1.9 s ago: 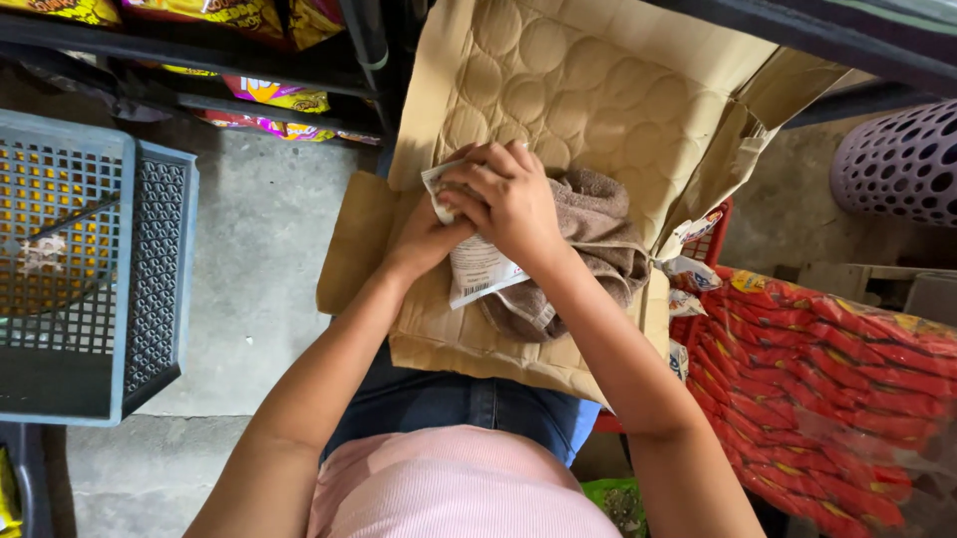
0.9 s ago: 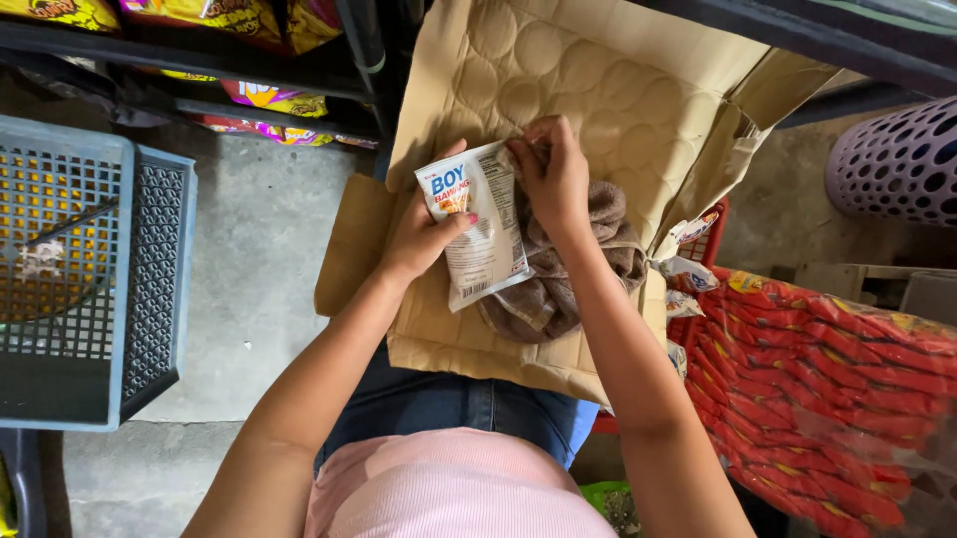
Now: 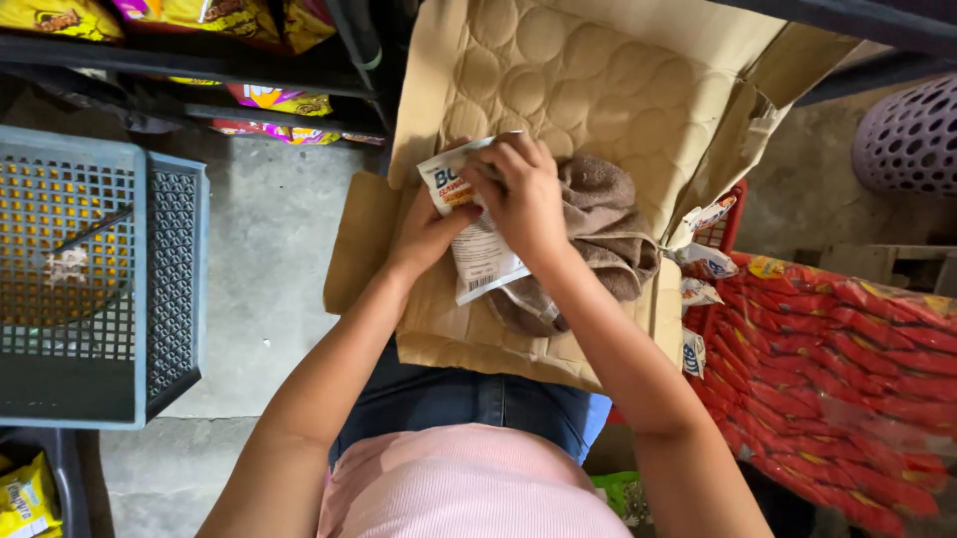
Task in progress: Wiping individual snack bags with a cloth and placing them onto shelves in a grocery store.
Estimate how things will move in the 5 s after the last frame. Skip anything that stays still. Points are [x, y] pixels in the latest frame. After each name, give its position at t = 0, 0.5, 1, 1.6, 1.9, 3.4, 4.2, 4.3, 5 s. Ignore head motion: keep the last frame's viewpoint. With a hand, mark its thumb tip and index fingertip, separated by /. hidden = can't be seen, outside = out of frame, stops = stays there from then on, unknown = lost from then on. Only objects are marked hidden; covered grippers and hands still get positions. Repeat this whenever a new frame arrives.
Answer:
brown cloth: [589, 242] [589, 240] [570, 252] [587, 237] [588, 241] [561, 244] [568, 259] stops
left hand: [485, 212]/[481, 180] [480, 218]/[473, 189] [471, 212]/[451, 140] [476, 222]/[475, 202] [481, 217]/[471, 187] [468, 199]/[459, 149] [435, 171]/[462, 164] [434, 169]/[466, 156] [421, 163]/[450, 133]
right hand: [459, 175]/[474, 165] [463, 167]/[470, 156] [501, 144]/[513, 134] [444, 174]/[446, 164] [467, 157]/[474, 150] [565, 131]/[565, 130] [491, 182]/[503, 174] [500, 171]/[505, 175] [502, 184]/[505, 166]

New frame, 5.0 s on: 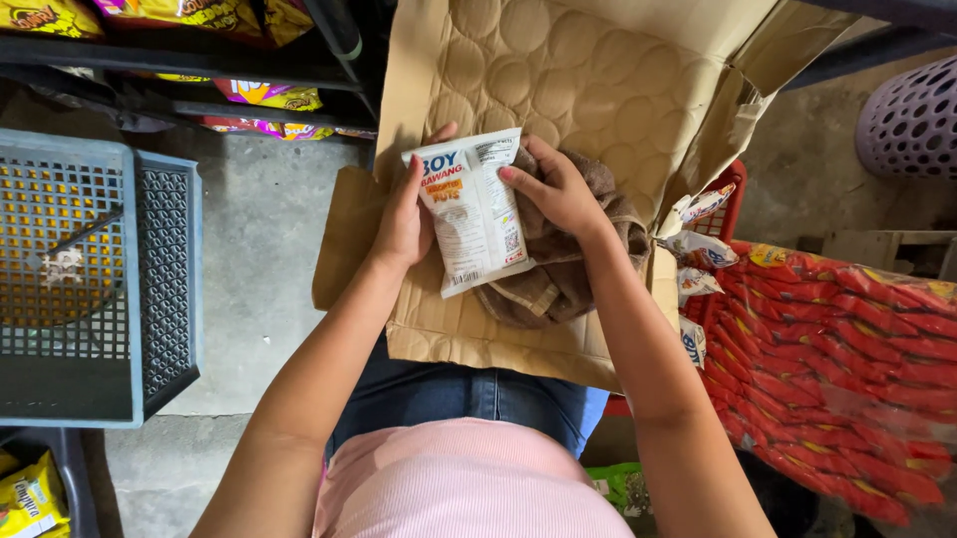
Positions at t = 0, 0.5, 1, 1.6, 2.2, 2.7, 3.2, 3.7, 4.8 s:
white Boy Bawang snack bag: [473, 211] [509, 159] [517, 172] [466, 192] [469, 194] [467, 190] [468, 192] [472, 184] [473, 180]
left hand: [415, 155]/[445, 125] [499, 259]/[534, 187] [503, 239]/[507, 172] [459, 211]/[453, 209] [439, 195]/[456, 197] [477, 216]/[459, 199] [477, 219]/[458, 199] [471, 219]/[457, 200] [467, 221]/[457, 205]
right hand: [499, 175]/[501, 157] [544, 133]/[547, 110] [580, 121]/[572, 107] [469, 166]/[480, 151] [494, 115]/[507, 104] [485, 137]/[495, 124] [496, 148]/[513, 140] [467, 207]/[478, 196] [470, 193]/[479, 195]

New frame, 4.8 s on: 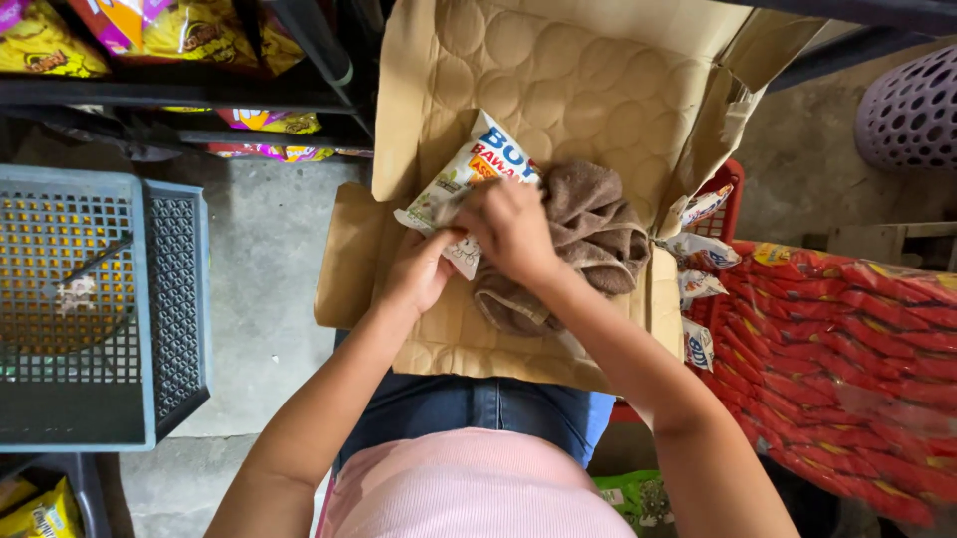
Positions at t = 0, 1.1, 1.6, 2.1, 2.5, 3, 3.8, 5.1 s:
white Boy Bawang snack bag: [468, 190] [468, 186] [457, 190] [470, 175] [490, 146] [490, 181] [484, 178] [482, 188]
left hand: [464, 230]/[454, 214] [467, 231]/[452, 211] [443, 265]/[376, 199] [438, 229]/[492, 178] [464, 170]/[473, 125] [429, 168]/[415, 172] [458, 239]/[450, 192] [455, 241]/[453, 207]
right hand: [463, 202]/[472, 203] [466, 219]/[478, 211] [516, 159]/[526, 162] [544, 152]/[540, 152] [585, 143]/[583, 133] [597, 140]/[595, 131] [452, 207]/[459, 188] [506, 139]/[521, 136]

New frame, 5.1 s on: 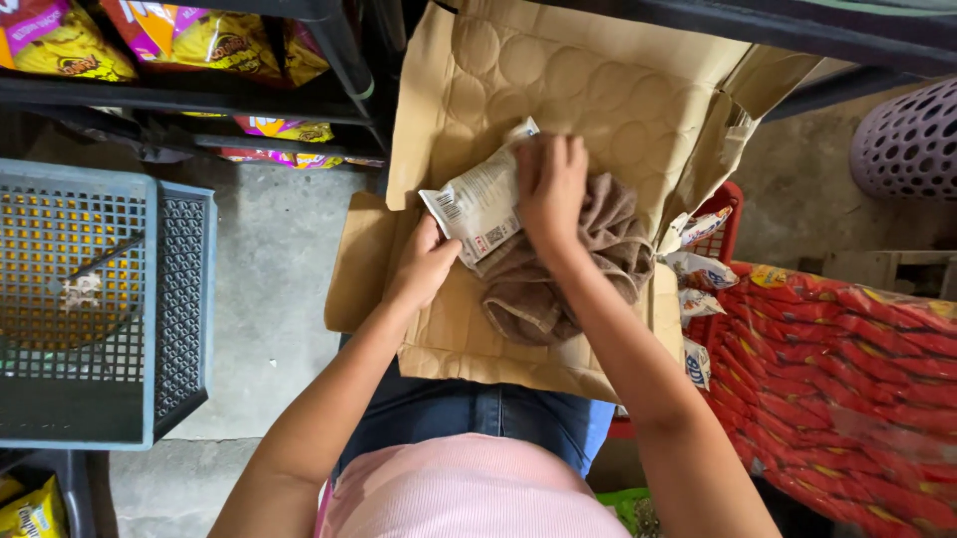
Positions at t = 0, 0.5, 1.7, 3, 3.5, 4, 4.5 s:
brown cloth: [565, 257] [580, 255] [551, 273] [576, 254] [568, 254] stops
left hand: [462, 249]/[460, 216] [462, 250]/[459, 209] [458, 240]/[447, 187] [452, 207]/[462, 213] [477, 237]/[470, 214] [467, 222]/[470, 222] [464, 225]/[465, 228]
right hand: [518, 152]/[533, 149] [484, 193]/[499, 190] [545, 195]/[558, 194] [468, 273]/[466, 266] [471, 208]/[481, 199] [483, 198]/[493, 194] [519, 163]/[529, 162]

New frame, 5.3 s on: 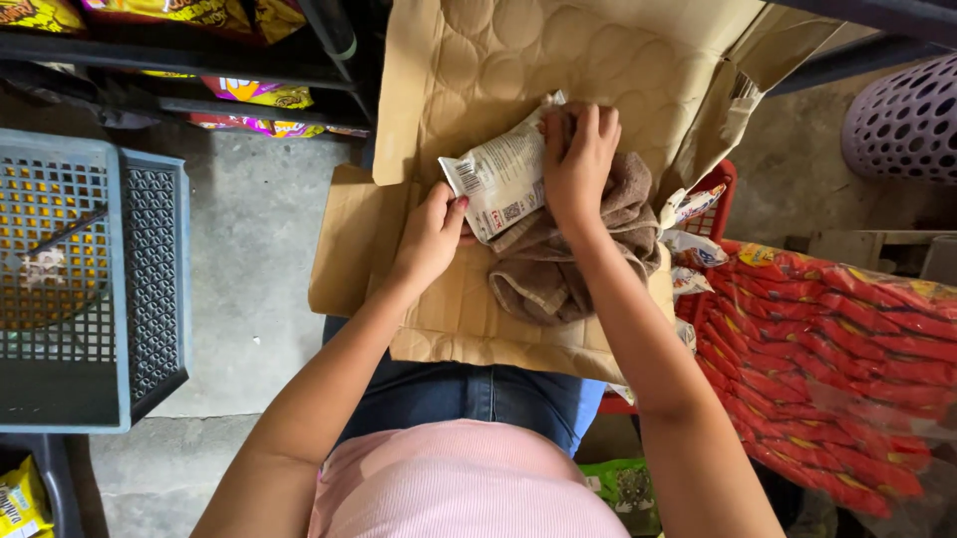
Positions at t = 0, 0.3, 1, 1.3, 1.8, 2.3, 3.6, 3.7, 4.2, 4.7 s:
white Boy Bawang snack bag: [504, 173] [506, 162] [504, 170] [501, 168] [507, 158] [504, 167] [504, 157] [505, 155] stops
brown cloth: [573, 239] [583, 231] [575, 239] [582, 238] [589, 232] [577, 242] [611, 230] [611, 230] [613, 233] [598, 233]
right hand: [550, 121]/[564, 113] [482, 169]/[491, 167] [543, 120]/[558, 118] [529, 133]/[545, 136] [487, 175]/[501, 170] [563, 115]/[578, 105] [538, 167]/[551, 171] [512, 191]/[529, 191] [525, 188]/[532, 184] [587, 134]/[602, 143]

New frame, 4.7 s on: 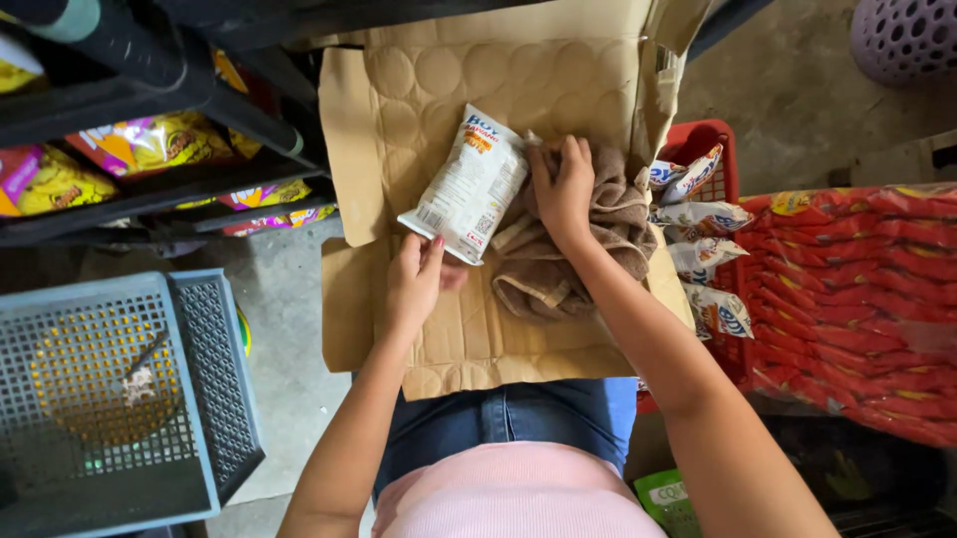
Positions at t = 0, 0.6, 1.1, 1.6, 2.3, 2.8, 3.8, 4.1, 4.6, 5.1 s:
white Boy Bawang snack bag: [470, 185] [471, 184] [487, 183] [460, 225] [453, 231] [450, 212] [456, 232] stops
left hand: [438, 241]/[441, 249] [469, 257]/[472, 259] [474, 232]/[464, 222] [408, 233]/[401, 231] [405, 234]/[410, 230] [396, 239]/[410, 238] [382, 234]/[403, 224] [411, 224]/[407, 226] [390, 229]/[404, 237] [385, 233]/[401, 235]
right hand: [534, 151]/[550, 155] [545, 146]/[551, 148] [573, 137]/[565, 140] [555, 149]/[552, 154] [465, 176]/[476, 168] [405, 239]/[423, 232] [470, 168]/[479, 160] stops

